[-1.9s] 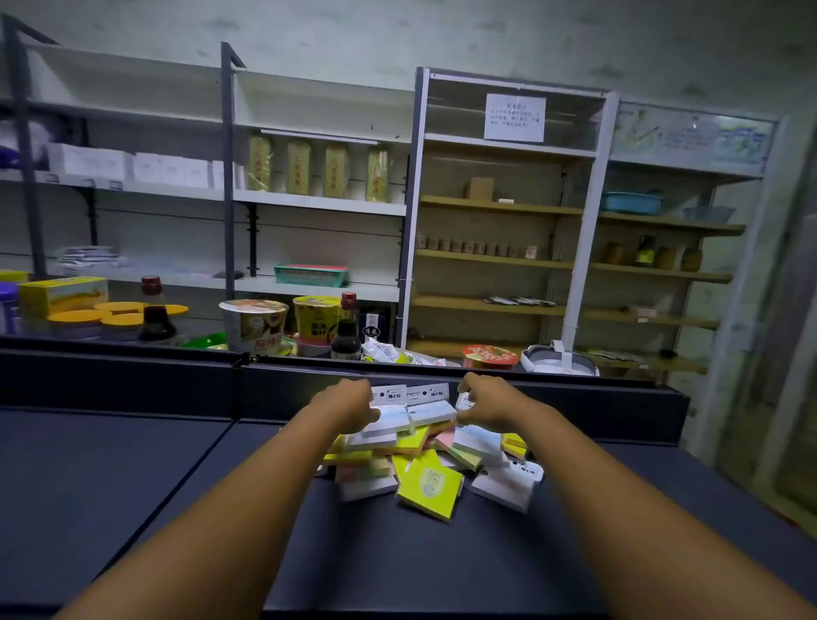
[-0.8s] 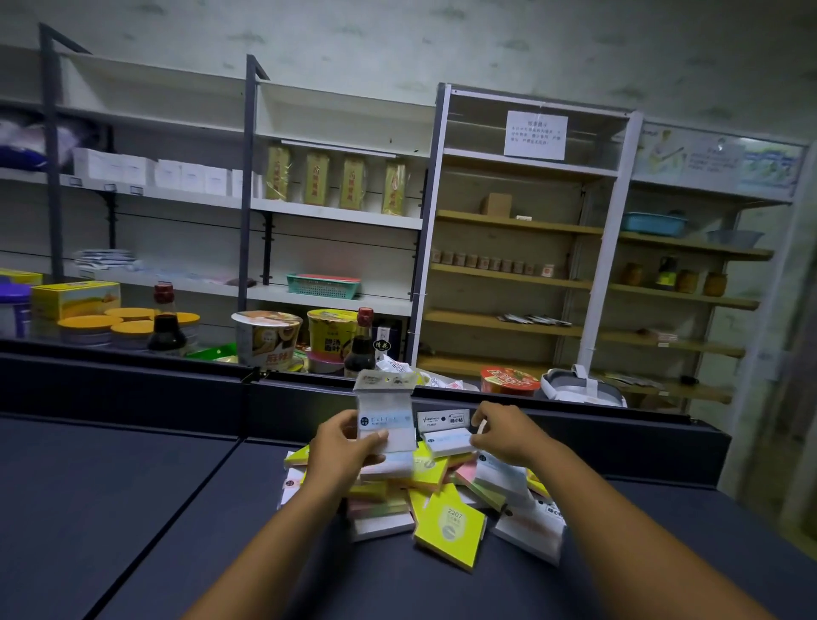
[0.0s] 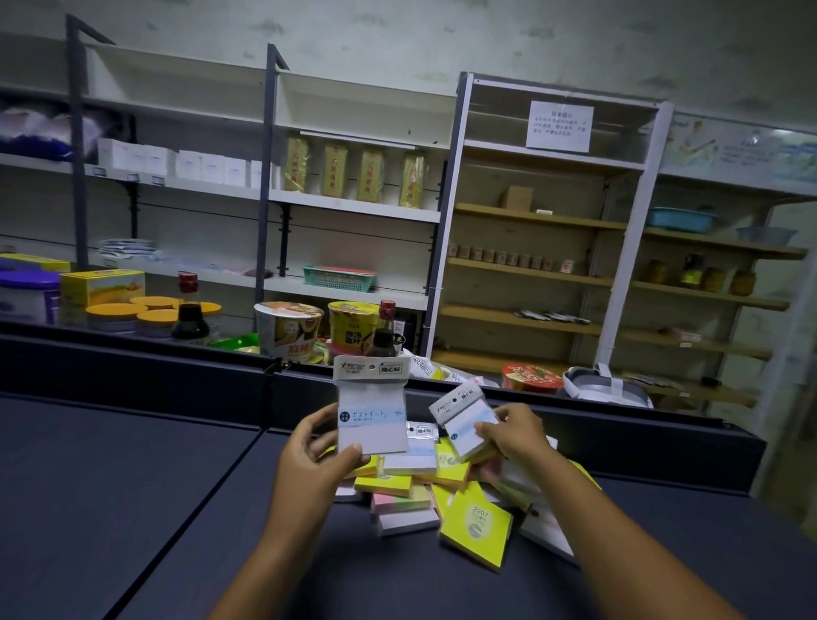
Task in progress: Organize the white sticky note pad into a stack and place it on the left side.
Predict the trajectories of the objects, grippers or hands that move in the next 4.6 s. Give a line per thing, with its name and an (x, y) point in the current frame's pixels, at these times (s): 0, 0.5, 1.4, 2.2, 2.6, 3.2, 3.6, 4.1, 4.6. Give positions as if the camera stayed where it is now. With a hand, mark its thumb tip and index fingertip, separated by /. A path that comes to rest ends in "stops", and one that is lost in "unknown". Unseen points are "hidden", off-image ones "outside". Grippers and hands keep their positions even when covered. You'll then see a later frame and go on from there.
white sticky note pad with blue band: (371, 408) (399, 453) (30, 575) outside outside outside outside outside outside
white sticky note pad with blue band: (465, 421) (525, 460) (336, 548) outside outside outside outside outside outside
left hand: (359, 447)/(344, 407) (383, 498)/(360, 464) outside outside outside outside outside outside outside
right hand: (478, 427)/(488, 424) (547, 504)/(550, 467) (385, 592)/(417, 521) outside (13, 398)/(6, 354) outside outside outside outside

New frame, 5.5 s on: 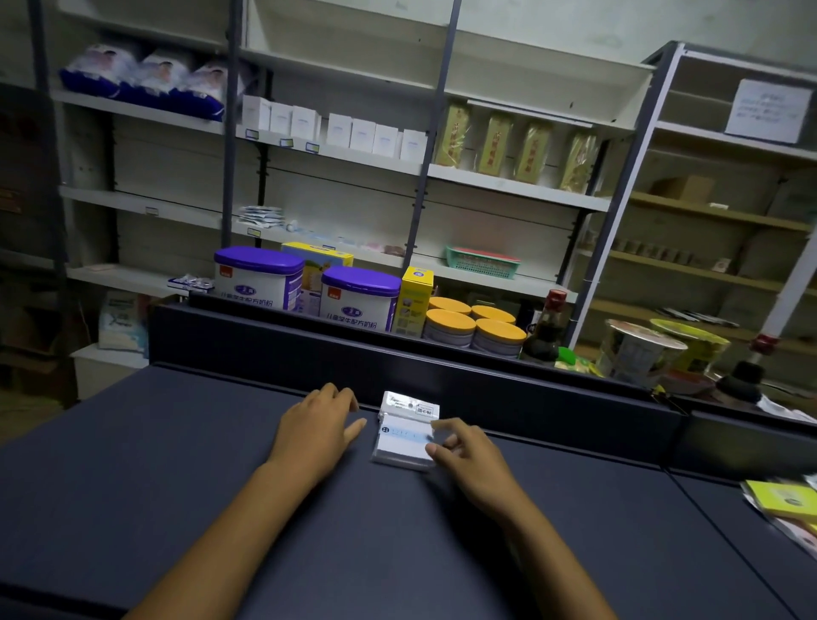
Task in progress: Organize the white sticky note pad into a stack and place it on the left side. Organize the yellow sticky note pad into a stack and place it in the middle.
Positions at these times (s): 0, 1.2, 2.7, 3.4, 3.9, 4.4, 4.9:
left hand: (367, 411)/(357, 398) outside outside outside outside outside outside
right hand: (428, 444)/(428, 427) outside outside outside outside outside outside

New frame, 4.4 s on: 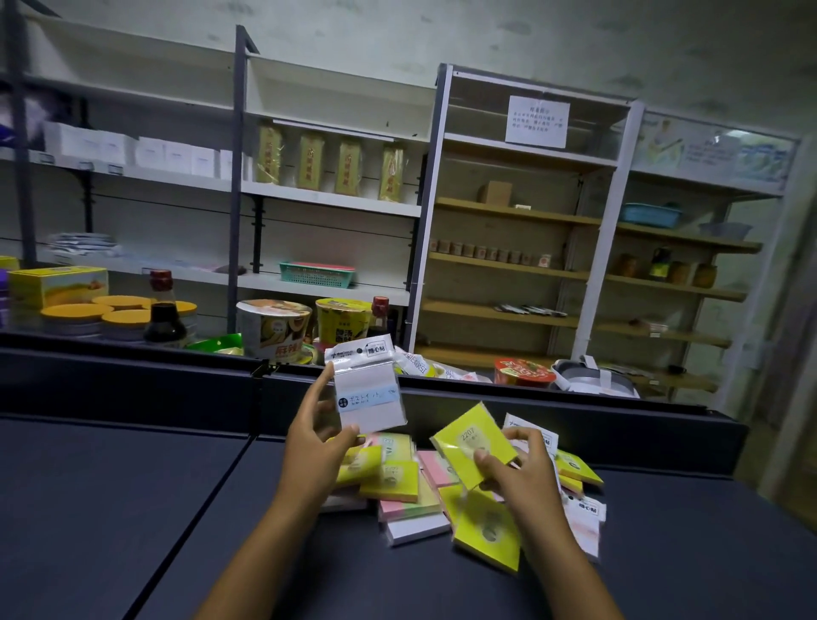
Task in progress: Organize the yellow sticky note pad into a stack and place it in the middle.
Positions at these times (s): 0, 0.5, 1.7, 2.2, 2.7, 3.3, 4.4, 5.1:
white sticky note pad with blue band: (366, 386) (219, 402) outside outside outside outside stops
yellow sticky note pad: (474, 445) (335, 439) outside outside outside outside (3, 445) (8, 442)
left hand: (356, 429)/(333, 363) (195, 451)/(175, 373) outside outside outside outside outside (30, 457)/(49, 436)
right hand: (477, 451)/(497, 437) (348, 462)/(370, 449) outside outside outside outside/(0, 353) outside/(28, 421) (125, 512)/(179, 464)

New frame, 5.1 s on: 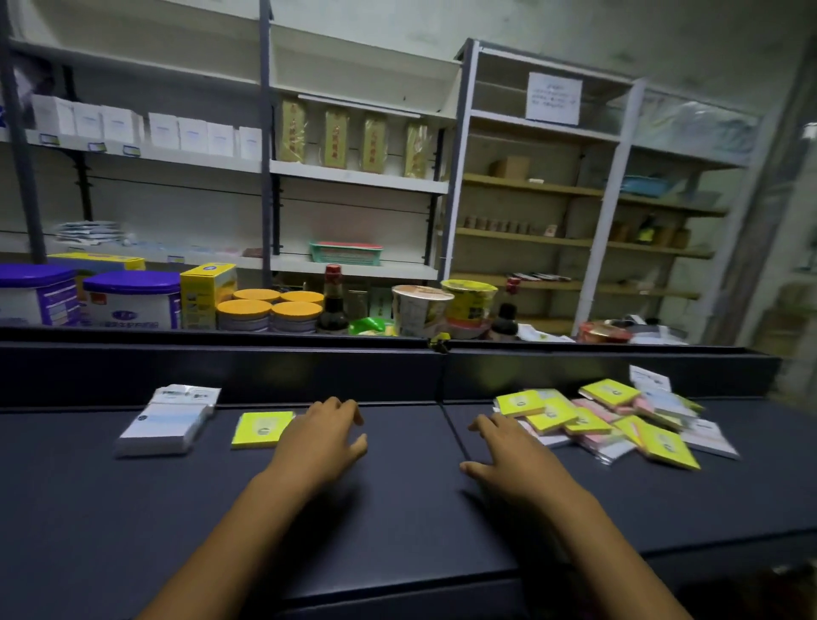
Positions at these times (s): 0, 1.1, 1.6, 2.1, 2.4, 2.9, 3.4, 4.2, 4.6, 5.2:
yellow sticky note pad: (520, 403) (520, 403) (520, 403) (517, 398) (522, 380) (513, 374) (506, 373) (480, 383) (406, 395) (274, 403)
yellow sticky note pad: (551, 414) (551, 414) (551, 414) (551, 414) (551, 414) (547, 413) (545, 411) (548, 377) (500, 388) (377, 367)
left hand: (370, 427)/(363, 412) (538, 436)/(525, 422) (519, 397)/(504, 389) (519, 406)/(500, 374) (519, 387)/(510, 363) (505, 372)/(493, 357) (499, 387)/(481, 358) (465, 397)/(446, 358) (387, 413)/(366, 370) (250, 422)/(246, 396)
right hand: (459, 458)/(468, 422) (624, 452)/(624, 423) (596, 401)/(594, 390) (584, 386)/(580, 375) (578, 386)/(574, 377) (562, 409)/(553, 387) (562, 424)/(558, 389) (566, 394)/(583, 350) (522, 408)/(537, 356) (397, 386)/(408, 335)

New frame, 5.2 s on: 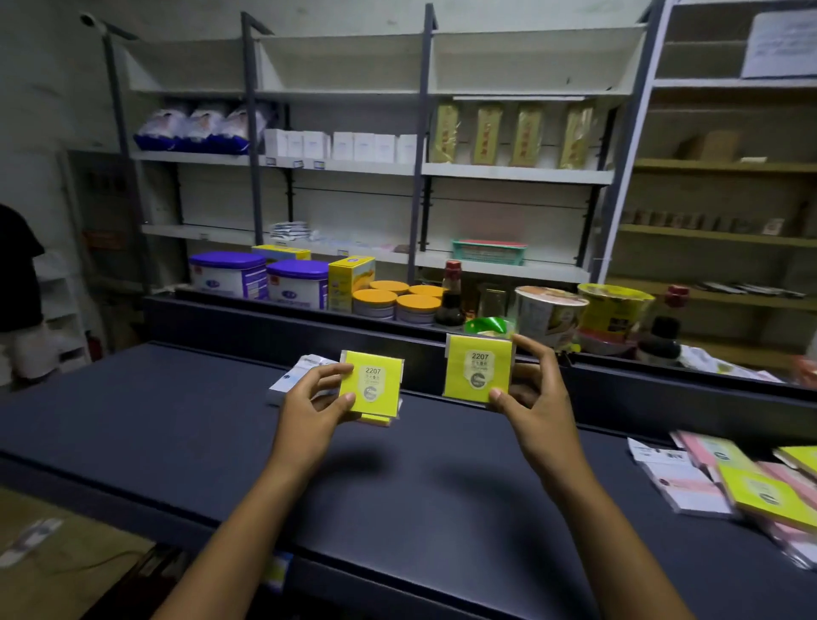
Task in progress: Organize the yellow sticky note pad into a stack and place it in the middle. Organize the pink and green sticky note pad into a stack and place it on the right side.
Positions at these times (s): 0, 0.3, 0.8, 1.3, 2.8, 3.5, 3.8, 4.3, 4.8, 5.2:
yellow sticky note pad: (477, 369) (443, 352) (441, 350) (424, 361) (363, 389) stops
yellow sticky note pad: (768, 495) (768, 495) (768, 495) (768, 495) (768, 495) (768, 495) (768, 495) (768, 495) (764, 497) outside
left hand: (351, 397)/(351, 374) (347, 384)/(350, 362) (363, 392)/(361, 377) (365, 380)/(365, 364) (429, 385)/(428, 374) (787, 567)/(756, 528) outside (794, 481)/(773, 459) (783, 506)/(728, 459) outside
right hand: (492, 392)/(508, 340) (451, 369)/(466, 320) (441, 362)/(457, 319) (422, 369)/(433, 329) (501, 429)/(513, 403) outside outside outside outside outside

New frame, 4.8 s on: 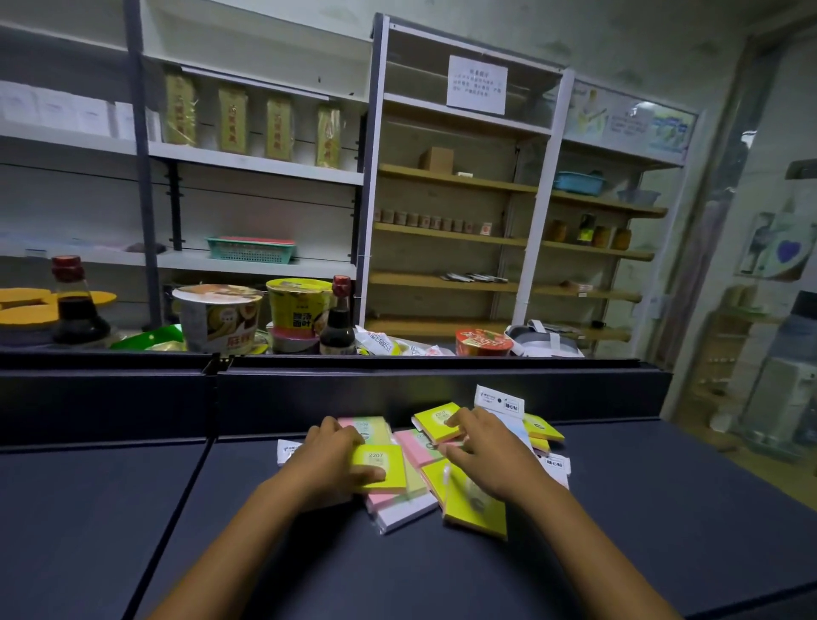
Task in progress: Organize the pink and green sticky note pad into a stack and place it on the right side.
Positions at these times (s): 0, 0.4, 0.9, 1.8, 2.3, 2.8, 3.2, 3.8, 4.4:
yellow sticky note pad: (379, 467) (427, 427) (447, 411) (442, 409) (363, 431) (92, 484) outside outside outside
white sticky note pad with blue band: (503, 413) (503, 413) (504, 423) (514, 414) (472, 426) (286, 444) (59, 448) outside outside
left hand: (383, 473)/(361, 437) (427, 427)/(422, 399) (444, 410)/(435, 381) (428, 431)/(416, 372) (344, 458)/(338, 415) (48, 524)/(35, 463) outside outside outside
right hand: (440, 439)/(447, 419) (485, 429)/(487, 411) (513, 434)/(520, 418) (521, 442)/(528, 402) (484, 462)/(493, 414) (300, 492)/(310, 426) (75, 497)/(68, 420) outside outside

